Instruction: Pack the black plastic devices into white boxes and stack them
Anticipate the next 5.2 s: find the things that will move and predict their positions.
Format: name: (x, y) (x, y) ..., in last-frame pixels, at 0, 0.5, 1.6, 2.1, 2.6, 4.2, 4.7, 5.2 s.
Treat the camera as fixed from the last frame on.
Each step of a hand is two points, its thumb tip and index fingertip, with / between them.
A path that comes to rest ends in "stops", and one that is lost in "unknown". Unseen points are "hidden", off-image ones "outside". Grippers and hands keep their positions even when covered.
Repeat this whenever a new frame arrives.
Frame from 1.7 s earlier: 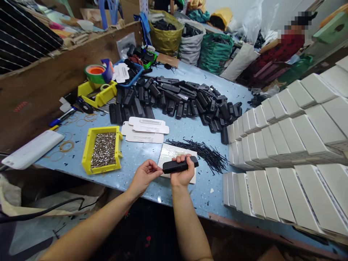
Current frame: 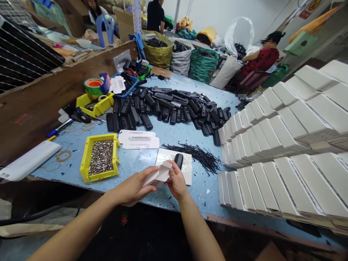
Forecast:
black plastic device: (178, 161) (178, 161) (179, 167) (159, 170) hidden hidden hidden hidden
white cardboard box: (155, 178) (147, 182) (142, 170) (143, 174) (146, 168) (149, 172) hidden hidden
left hand: (153, 187)/(160, 169) (159, 185)/(158, 159) (135, 157)/(137, 151) (149, 182)/(141, 162) (151, 176)/(148, 157) (156, 177)/(148, 154) unknown
right hand: (171, 167)/(166, 163) (159, 172)/(154, 161) (179, 179)/(174, 172) (155, 175)/(157, 156) (170, 145)/(169, 144) (148, 176)/(145, 165) unknown

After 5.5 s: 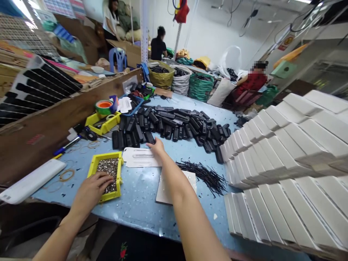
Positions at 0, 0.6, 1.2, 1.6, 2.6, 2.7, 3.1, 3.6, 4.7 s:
black plastic device: (150, 138) (179, 184) (186, 185) (188, 187) (185, 188) (185, 188) (185, 188) (185, 188) (170, 187)
white cardboard box: (141, 157) (141, 157) (141, 157) (141, 157) (148, 213) (149, 206) (152, 214) (151, 216) (151, 190)
left hand: (113, 180)/(114, 180) (152, 186)/(152, 185) (167, 192)/(165, 188) (165, 188)/(161, 176) (154, 232)/(160, 208) (150, 223)/(153, 190) (164, 225)/(164, 189) (166, 213)/(159, 174) (148, 198)/(143, 185)
right hand: (149, 142)/(155, 134) (181, 181)/(180, 176) (194, 179)/(190, 176) (190, 180)/(187, 182) (155, 217)/(158, 212) (157, 215)/(160, 213) (167, 200)/(158, 186) (162, 203)/(158, 191) (163, 195)/(167, 179)

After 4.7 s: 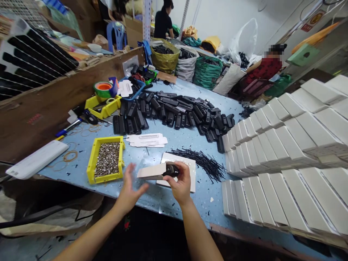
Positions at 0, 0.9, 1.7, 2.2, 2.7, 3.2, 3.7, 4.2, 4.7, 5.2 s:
black plastic device: hidden hidden hidden hidden (133, 122) (158, 146) (176, 166) (182, 170) (187, 174) (187, 176)
white cardboard box: (152, 173) (149, 172) (159, 187) outside hidden hidden hidden hidden hidden hidden
white cardboard box: (147, 139) (147, 139) (147, 139) (147, 139) (147, 139) (147, 139) (147, 139) (147, 139) (151, 138) (151, 160)
left hand: (148, 180)/(144, 168) (154, 182)/(152, 166) (157, 176)/(149, 156) unknown
right hand: (163, 178)/(167, 163) (156, 171)/(157, 166) (155, 210)/(171, 173) outside unknown

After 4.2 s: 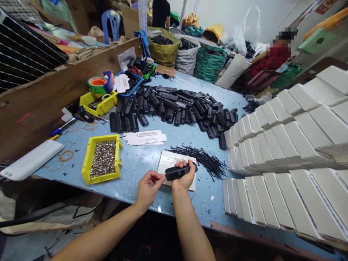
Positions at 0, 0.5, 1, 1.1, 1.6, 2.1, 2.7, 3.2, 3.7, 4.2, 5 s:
black plastic device: (180, 171) (185, 176) (185, 178) (191, 174) (191, 174) (191, 174) (191, 174) (187, 179) (185, 185) (176, 187) hidden
white cardboard box: (145, 137) (149, 137) (148, 161) (151, 184) (144, 201) (149, 200) (149, 198) (146, 180) (140, 174) (155, 181) (151, 175)
left hand: (165, 177)/(159, 178) (154, 147)/(152, 136) (157, 159)/(158, 157) (160, 176)/(163, 174) (153, 199)/(164, 189) (155, 205)/(164, 186) (164, 201)/(164, 165) (138, 168)/(140, 162) (130, 165)/(134, 164) (148, 180)/(148, 171) (155, 184)/(152, 163)
right hand: (190, 162)/(187, 164) (183, 172)/(185, 171) (180, 163)/(181, 153) (168, 170)/(170, 155) (156, 191)/(159, 179) (171, 180)/(162, 171) (161, 193)/(155, 178) (183, 183)/(181, 175) (176, 183)/(183, 170) (158, 196)/(169, 174) (159, 174)/(160, 170)

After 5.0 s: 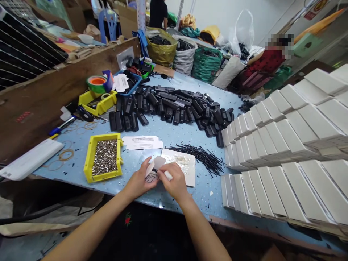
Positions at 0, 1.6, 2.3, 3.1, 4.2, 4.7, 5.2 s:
black plastic device: (142, 118) (142, 118) (155, 128) (187, 171) (187, 166) (188, 169) (190, 172)
white cardboard box: (142, 143) (142, 143) (142, 143) (142, 143) (148, 142) (159, 186) (164, 185)
left hand: (157, 180)/(154, 160) (114, 162)/(115, 158) (118, 154)/(119, 153) (163, 172)/(158, 169) (147, 148)/(150, 137) (164, 184)/(165, 185) (161, 197)/(170, 182)
right hand: (162, 169)/(162, 166) (183, 152)/(187, 143) (156, 137)/(158, 129) (192, 164)/(185, 164) (185, 158)/(181, 159) (164, 173)/(164, 159) (179, 175)/(171, 166)

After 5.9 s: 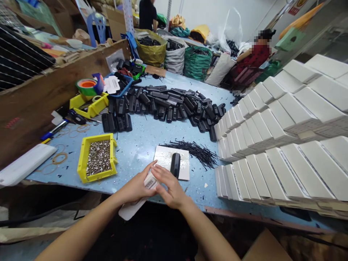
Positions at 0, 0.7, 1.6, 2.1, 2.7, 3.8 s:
black plastic device: (175, 165) (167, 167) hidden hidden hidden hidden
white cardboard box: (142, 188) (148, 169) (147, 165) (148, 168) outside hidden
left hand: (157, 189)/(156, 162) (147, 173)/(140, 162) (149, 172)/(145, 154) (154, 172)/(147, 149) (174, 167)/(169, 153) (311, 175)/(291, 149)
right hand: (157, 185)/(151, 170) (152, 178)/(163, 160) (151, 162)/(152, 160) (151, 161)/(146, 157) outside outside

